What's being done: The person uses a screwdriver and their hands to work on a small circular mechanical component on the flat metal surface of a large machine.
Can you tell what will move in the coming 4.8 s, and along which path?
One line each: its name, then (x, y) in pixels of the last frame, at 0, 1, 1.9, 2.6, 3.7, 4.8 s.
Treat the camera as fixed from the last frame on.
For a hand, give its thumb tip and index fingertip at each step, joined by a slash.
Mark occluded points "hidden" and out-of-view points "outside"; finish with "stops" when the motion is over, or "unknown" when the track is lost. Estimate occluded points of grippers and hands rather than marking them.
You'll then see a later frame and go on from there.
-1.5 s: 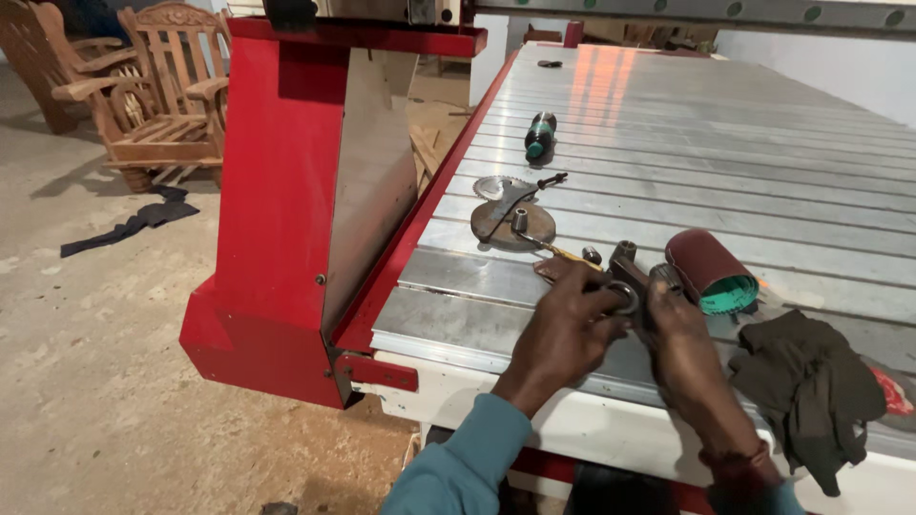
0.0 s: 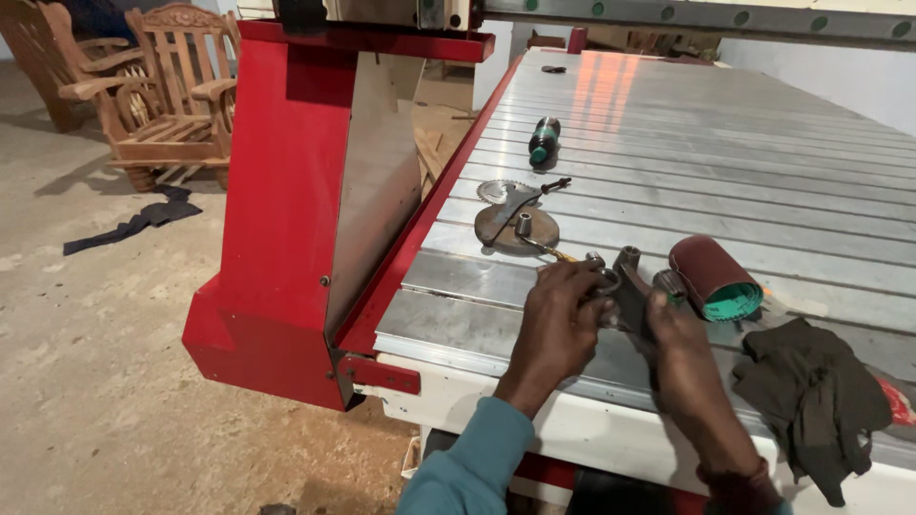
small metal ring nut: (605, 282) (636, 306) (635, 307) (621, 294) (608, 288) (611, 292)
left hand: (602, 301)/(606, 281) (631, 338)/(637, 316) (628, 335)/(634, 314) (619, 312)/(625, 292) (616, 297)/(609, 284) (622, 312)/(616, 292)
right hand: (665, 287)/(633, 277) (665, 281)/(630, 288) (666, 280)/(625, 285) (675, 285)/(636, 281) (635, 302)/(618, 276) (630, 321)/(622, 276)

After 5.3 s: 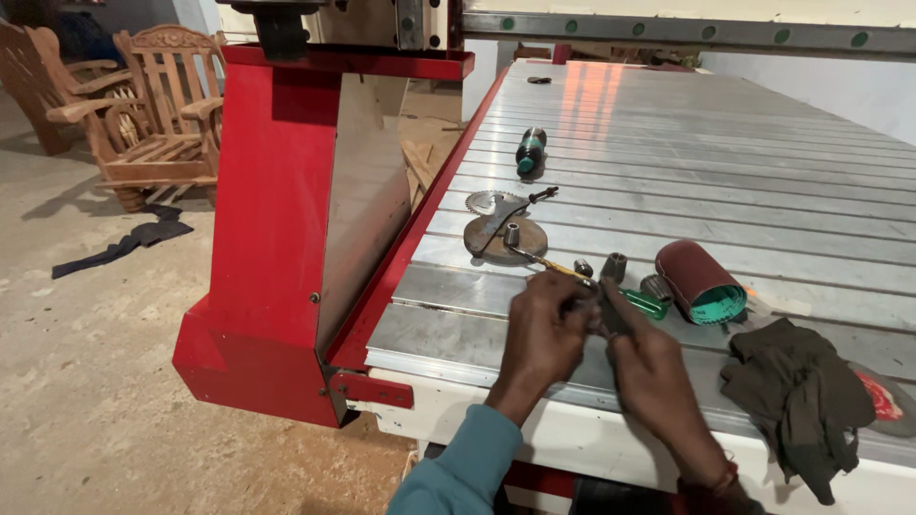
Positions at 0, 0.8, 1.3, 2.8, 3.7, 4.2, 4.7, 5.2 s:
small metal ring nut: (588, 293) (605, 303) (608, 309) (618, 306) (609, 304) (615, 307) (603, 298) (590, 289)
dark flat sandpaper piece: (613, 306) (631, 298) (633, 297) (637, 299) (631, 293) (632, 293) (623, 293) (609, 296)
left hand: (586, 306)/(591, 292) (608, 320)/(606, 305) (609, 326)/(607, 308) (606, 324)/(617, 294) (615, 323)/(618, 303) (623, 328)/(620, 300) (608, 315)/(611, 301) (599, 296)/(590, 284)
right hand: (621, 337)/(613, 282) (626, 328)/(614, 277) (630, 329)/(620, 275) (641, 329)/(625, 281) (643, 323)/(624, 278) (642, 318)/(622, 280) (623, 313)/(613, 282) (628, 308)/(615, 283)

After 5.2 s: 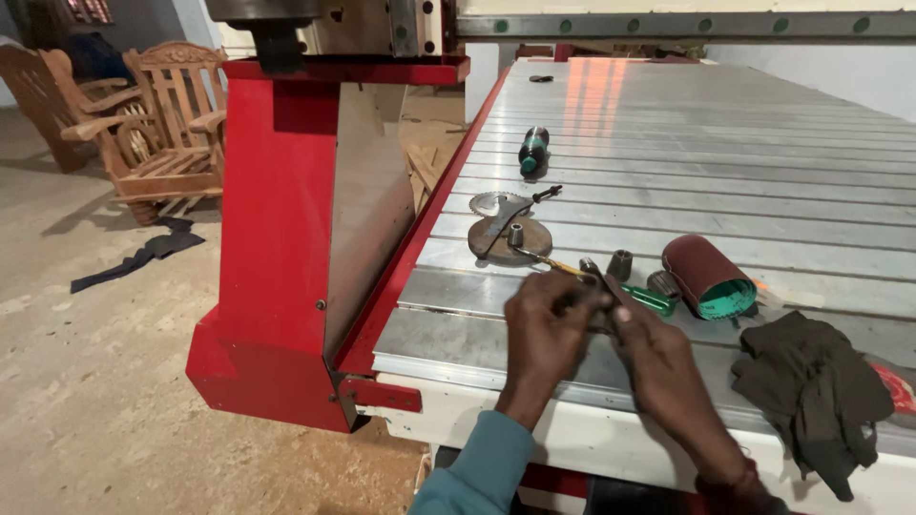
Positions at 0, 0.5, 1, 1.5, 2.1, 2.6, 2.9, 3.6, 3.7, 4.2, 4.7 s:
small metal ring nut: (590, 289) (613, 310) (616, 321) (589, 295) (602, 293) (603, 295) (607, 294) (604, 292) (631, 312) (613, 301) (598, 289)
dark flat sandpaper piece: (610, 295) (623, 294) (619, 303) (610, 302) (620, 296) (622, 300) (625, 301) (623, 299) (634, 289) (628, 297) (618, 299)
left hand: (598, 296)/(589, 284) (620, 333)/(615, 309) (630, 356)/(622, 335) (596, 305)/(594, 292) (599, 306)/(603, 290) (600, 310)/(605, 291) (604, 312)/(608, 294) (601, 312)/(605, 293) (627, 339)/(627, 317) (611, 324)/(611, 305) (593, 307)/(597, 294)
right hand: (628, 306)/(615, 281) (635, 303)/(609, 282) (637, 310)/(612, 291) (631, 311)/(609, 294) (633, 309)/(615, 285) (643, 306)/(620, 283) (645, 306)/(621, 293) (642, 311)/(616, 297) (652, 298)/(621, 293) (642, 308)/(618, 289) (635, 313)/(617, 288)

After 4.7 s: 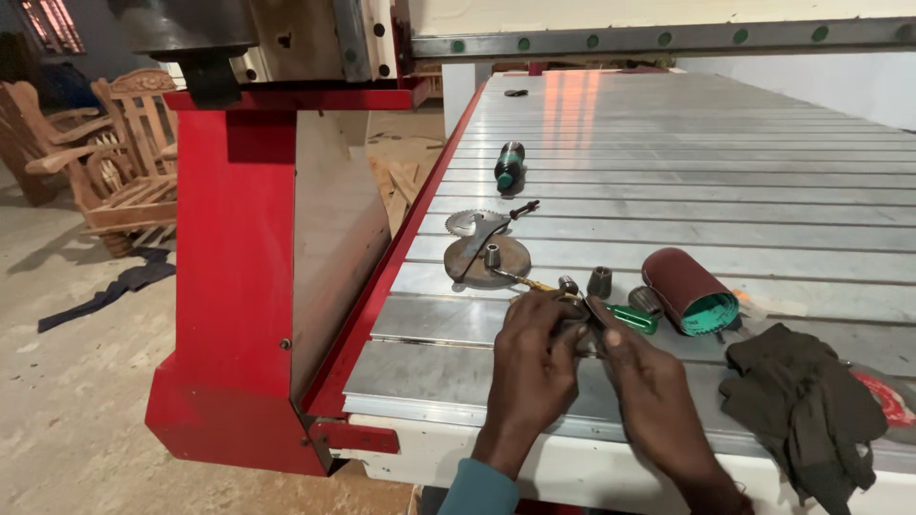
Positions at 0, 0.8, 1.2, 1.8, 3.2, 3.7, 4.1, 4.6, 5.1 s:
small metal ring nut: (575, 309) (585, 320) (581, 311) (584, 319) (580, 321) (575, 324) (558, 308) (588, 337) (585, 332)
left hand: (572, 328)/(575, 314) (582, 334)/(586, 318) (579, 333)/(584, 314) (578, 342)/(588, 309) (573, 326)/(578, 314) (597, 337)/(584, 326) (568, 321)/(562, 306) (604, 366)/(605, 341) (593, 350)/(585, 333)
right hand: (616, 331)/(597, 304) (622, 331)/(604, 317) (616, 330)/(600, 313) (617, 328)/(599, 307) (612, 327)/(602, 298) (600, 336)/(585, 300) (584, 341)/(583, 299) (614, 322)/(587, 303) (609, 330)/(586, 312)

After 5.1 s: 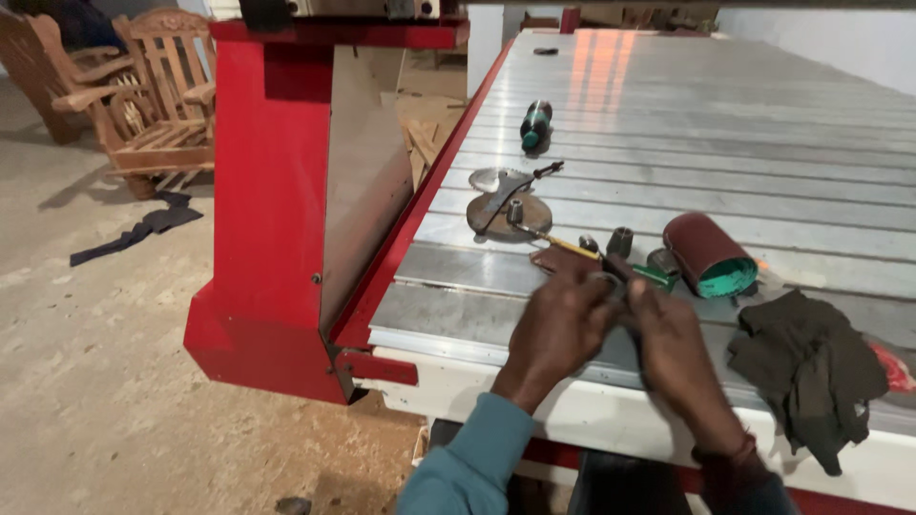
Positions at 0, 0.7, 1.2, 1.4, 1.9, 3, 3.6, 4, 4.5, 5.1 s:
small metal ring nut: (607, 288) (611, 288) (617, 296) (615, 290) (606, 280) (600, 280) (605, 280) (589, 256) (594, 265) (586, 256)
dark flat sandpaper piece: (621, 275) (625, 274) (624, 272) (628, 270) (619, 270) (613, 267) (617, 264) (601, 267) (609, 267) (631, 278)
left hand: (614, 305)/(607, 289) (608, 308)/(614, 287) (620, 327)/(626, 305) (617, 321)/(622, 292) (599, 297)/(607, 276) (605, 295)/(605, 278) (610, 298)/(607, 283) (592, 269)/(586, 267) (598, 280)/(591, 271) (585, 272)/(594, 262)
right hand: (631, 289)/(608, 272) (637, 283)/(616, 263) (640, 281)/(616, 266) (639, 287)/(621, 260) (640, 287)/(626, 258) (612, 288)/(612, 252) (624, 281)/(610, 251) (614, 295)/(608, 254) (615, 291)/(610, 252) (660, 279)/(638, 270)

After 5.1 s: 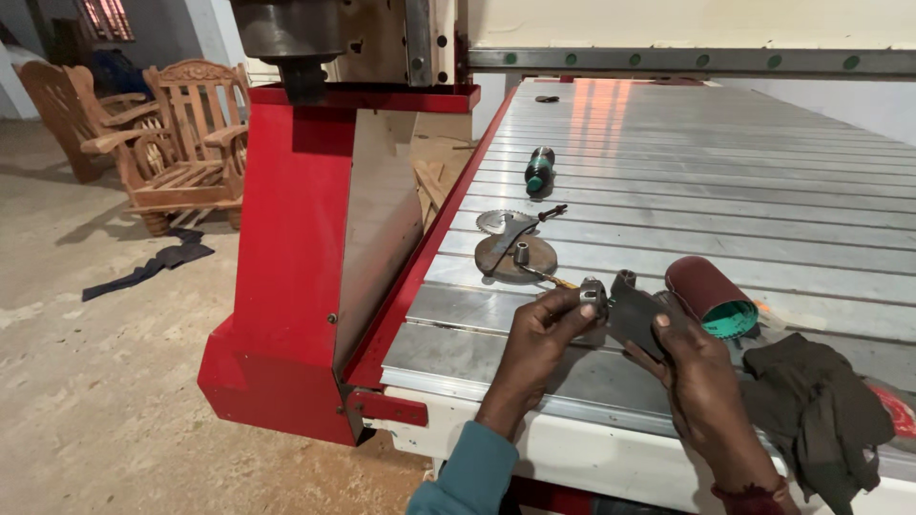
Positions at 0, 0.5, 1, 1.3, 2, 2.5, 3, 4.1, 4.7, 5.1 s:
small metal ring nut: (591, 295) (597, 294) (602, 308) (603, 308) (606, 325) (607, 329) (605, 325) (598, 312) (620, 325) (621, 323)
dark flat sandpaper piece: (635, 316) (642, 322) (644, 324) (644, 324) (635, 319) (630, 317) (621, 316) (616, 313) (630, 307) (631, 305)
left hand: (590, 310)/(599, 300) (603, 325)/(605, 303) (606, 329)/(604, 312) (607, 326)/(602, 318) (625, 335)/(613, 318) (623, 344)/(611, 331) (615, 336)/(618, 314) (599, 329)/(598, 309) (617, 344)/(617, 320) (615, 345)/(623, 325)
right hand: (663, 318)/(641, 308) (655, 322)/(639, 315) (654, 323)/(642, 314) (652, 324)/(638, 310) (644, 326)/(625, 306) (629, 334)/(616, 305) (620, 336)/(617, 300) (623, 332)/(616, 300) (632, 325)/(617, 301) (639, 323)/(622, 298)

